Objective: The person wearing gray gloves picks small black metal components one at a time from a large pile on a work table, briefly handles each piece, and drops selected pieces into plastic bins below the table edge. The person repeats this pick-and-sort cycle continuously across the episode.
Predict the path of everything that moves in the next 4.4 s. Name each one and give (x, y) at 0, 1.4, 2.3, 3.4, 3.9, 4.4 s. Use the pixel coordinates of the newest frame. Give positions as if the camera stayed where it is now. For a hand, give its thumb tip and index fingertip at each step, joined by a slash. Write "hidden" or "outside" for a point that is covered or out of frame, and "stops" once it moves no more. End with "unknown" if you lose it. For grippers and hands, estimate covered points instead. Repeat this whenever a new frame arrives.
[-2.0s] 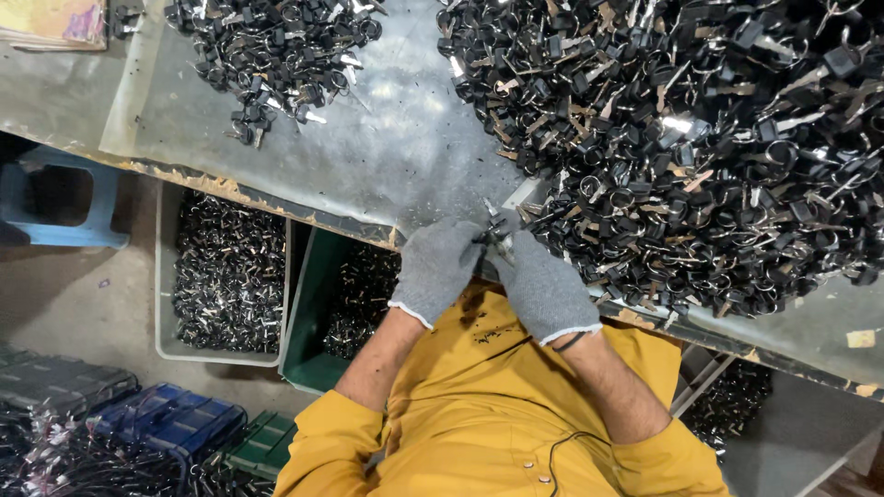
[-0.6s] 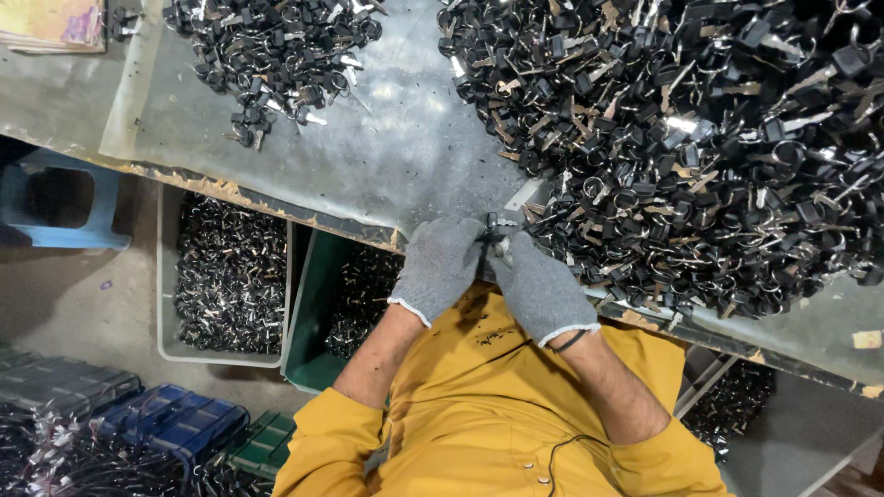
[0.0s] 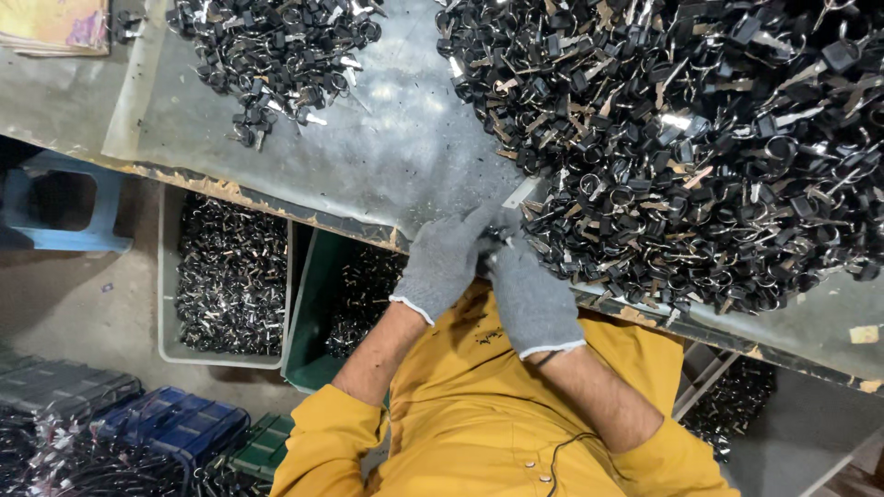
black-headed keys on a ring: (493, 236) (498, 231) (485, 236) (254, 145) stops
black-headed keys on a ring: hidden hidden hidden (503, 210) (490, 228) (491, 236)
left hand: (478, 243)/(492, 213) (472, 252)/(491, 231) (469, 256)/(485, 233) (513, 210)/(514, 190) (477, 242)/(480, 233) (476, 247)/(482, 239)
right hand: (497, 266)/(513, 258) (491, 256)/(510, 256) (493, 267)/(504, 260) (504, 273)/(519, 237) (496, 263)/(511, 234) (495, 248)/(512, 247)

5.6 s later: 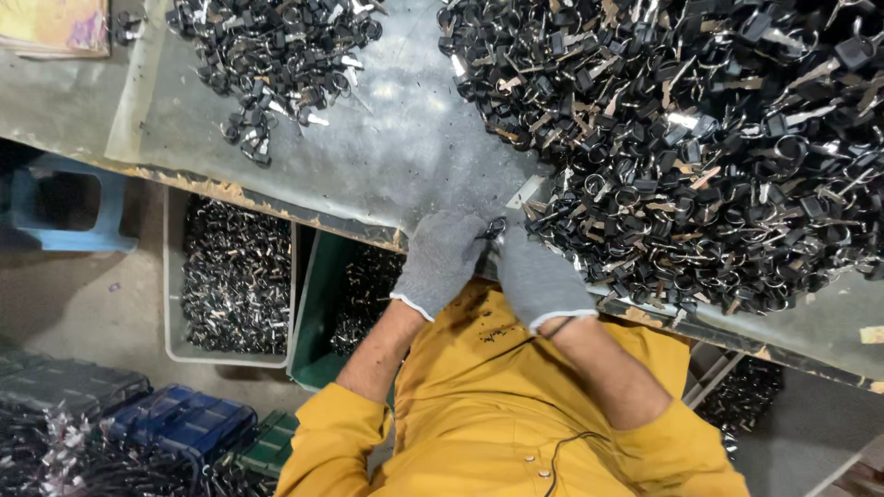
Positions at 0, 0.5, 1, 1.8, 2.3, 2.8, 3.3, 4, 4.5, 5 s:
black-headed keys on a ring: (493, 229) (491, 226) (497, 226) (493, 241) (357, 153) hidden hidden hidden hidden hidden
black-headed keys on a ring: hidden hidden hidden hidden hidden (511, 213) (498, 228) (499, 224) (497, 242) hidden
left hand: (482, 243)/(479, 235) (475, 242)/(477, 216) (471, 241)/(480, 223) (478, 254)/(479, 248) (444, 186)/(442, 186) (519, 213)/(524, 196) (482, 243)/(483, 230) (482, 247)/(478, 240) (482, 254)/(476, 254) (529, 227)/(504, 209)
right hand: (499, 255)/(517, 249) (501, 255)/(517, 222) (498, 247)/(514, 225) (497, 259)/(512, 254) (498, 257)/(515, 231) (503, 270)/(513, 256) (496, 265)/(517, 236) (499, 254)/(515, 238) (495, 263)/(515, 263) (504, 296)/(515, 284)

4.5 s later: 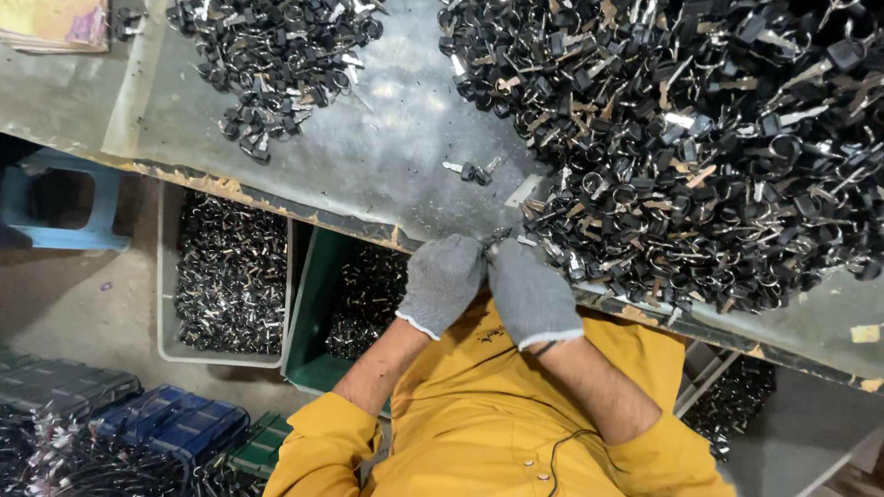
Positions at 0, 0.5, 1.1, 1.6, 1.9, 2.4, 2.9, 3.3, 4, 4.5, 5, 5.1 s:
small metal trimming tool: hidden hidden (499, 248) (503, 249) (505, 250) (503, 247) (501, 244) (500, 242) (502, 255) (511, 247) (500, 264) (496, 266)
black-headed keys on a ring: hidden hidden (485, 227) (487, 228) (491, 232) (492, 230) (486, 234) (490, 227) (495, 241) (502, 230) (503, 242) (501, 242)
left hand: (479, 253)/(474, 253) (527, 226)/(502, 209) (479, 244)/(481, 232) (479, 248)/(478, 243) (481, 249)/(478, 241) (479, 251)/(478, 244) (468, 245)/(481, 222) (472, 251)/(475, 226) (481, 258)/(469, 262) (482, 254)/(473, 249) (478, 254)/(472, 256) (477, 257)/(471, 259)
right hand: (493, 262)/(512, 262) (501, 296)/(512, 283) (491, 265)/(506, 215) (500, 259)/(513, 236) (498, 259)/(515, 241) (499, 249)/(511, 229) (497, 257)/(510, 247) (497, 256)/(516, 219) (506, 266)/(521, 231) (497, 263)/(513, 231) (504, 274)/(519, 261) (500, 272)/(514, 261)

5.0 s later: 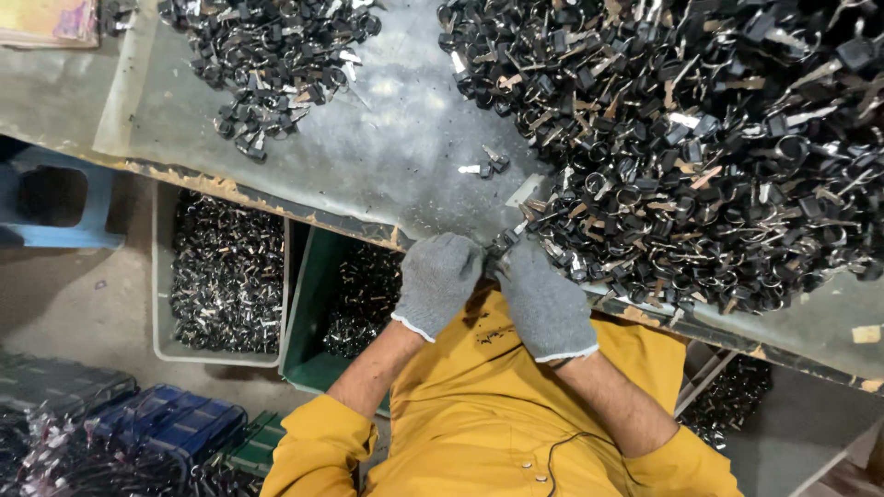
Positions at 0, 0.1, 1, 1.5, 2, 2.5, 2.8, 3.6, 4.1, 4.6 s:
black-headed keys on a ring: (488, 164) (488, 164) (493, 157) (488, 233) (503, 227) (494, 231) (500, 228) (495, 227) (491, 244) (441, 237)
black-headed keys on a ring: (503, 242) (501, 241) (342, 163) (331, 157) stops
left hand: (478, 254)/(472, 256) (477, 257)/(471, 259) (492, 169)/(484, 150) (477, 243)/(468, 215) (481, 254)/(482, 247) (479, 248)/(478, 237) (477, 255)/(478, 247) (465, 250)/(490, 220) (477, 254)/(471, 250) (456, 241)/(452, 234)
right hand: (504, 274)/(519, 261) (500, 271)/(514, 261) (491, 270)/(509, 215) (495, 273)/(515, 212) (510, 260)/(516, 249) (495, 265)/(514, 221) (500, 258)/(508, 257) (498, 270)/(502, 243) (503, 272)/(517, 259) (495, 270)/(509, 268)

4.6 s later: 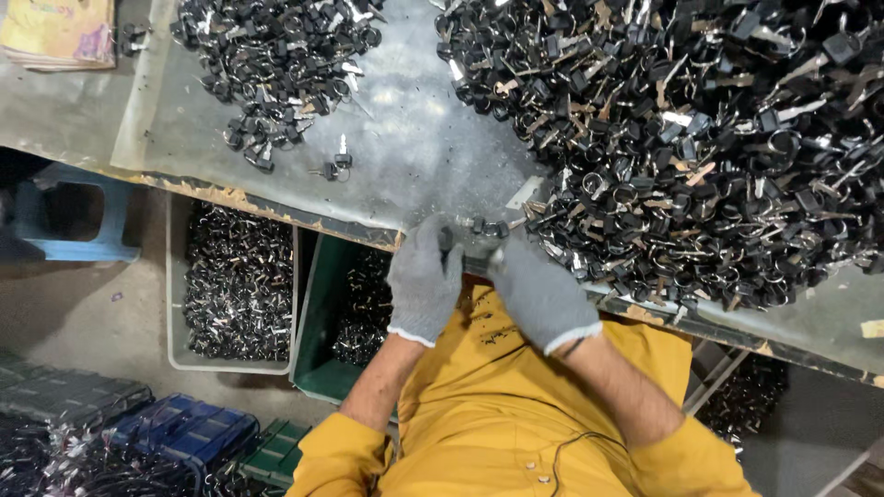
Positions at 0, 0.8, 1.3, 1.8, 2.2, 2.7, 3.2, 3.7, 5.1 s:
black-headed keys on a ring: hidden hidden hidden hidden hidden hidden (536, 221) (491, 232) (493, 231)
left hand: (459, 244)/(455, 237) (486, 245)/(481, 235) (479, 248)/(480, 237) (473, 244)/(488, 219) (477, 251)/(477, 243) (480, 259)/(473, 263) (536, 234)/(533, 209) (486, 251)/(482, 215) (488, 261)/(458, 255)
right hand: (498, 272)/(513, 269) (497, 268)/(513, 219) (503, 255)/(516, 253) (498, 262)/(513, 219) (506, 265)/(520, 248) (495, 264)/(514, 223) (503, 291)/(517, 274) (506, 273)/(522, 232) (504, 270)/(518, 240)

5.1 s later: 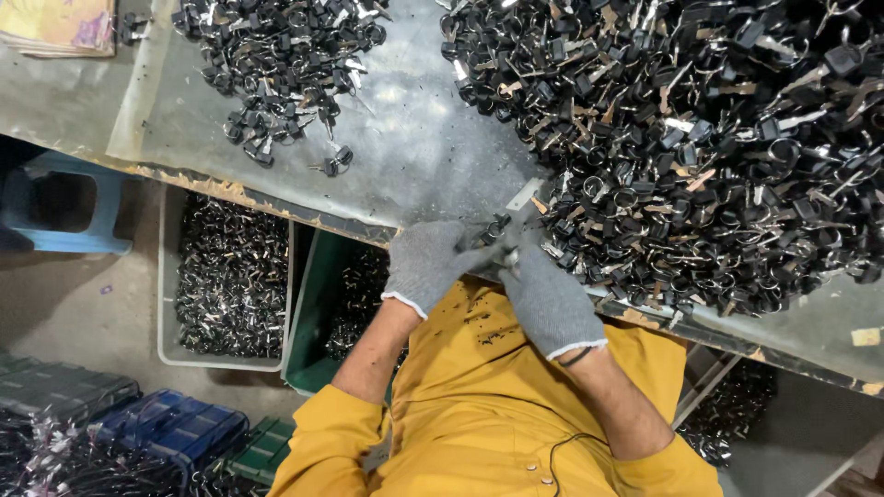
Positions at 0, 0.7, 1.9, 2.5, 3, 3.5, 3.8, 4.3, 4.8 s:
left hand: (487, 262)/(456, 256) (496, 232)/(495, 202) (478, 244)/(478, 241) (484, 246)/(484, 235) (480, 251)/(481, 245) (475, 252)/(484, 231) (477, 253)/(481, 221) (481, 253)/(474, 253) (474, 256)/(488, 235)
right hand: (502, 272)/(516, 242) (498, 278)/(507, 239) (498, 265)/(516, 243) (500, 256)/(521, 221) (500, 261)/(517, 251) (503, 273)/(511, 262) (495, 267)/(509, 262) (506, 268)/(521, 256) (500, 272)/(509, 262)

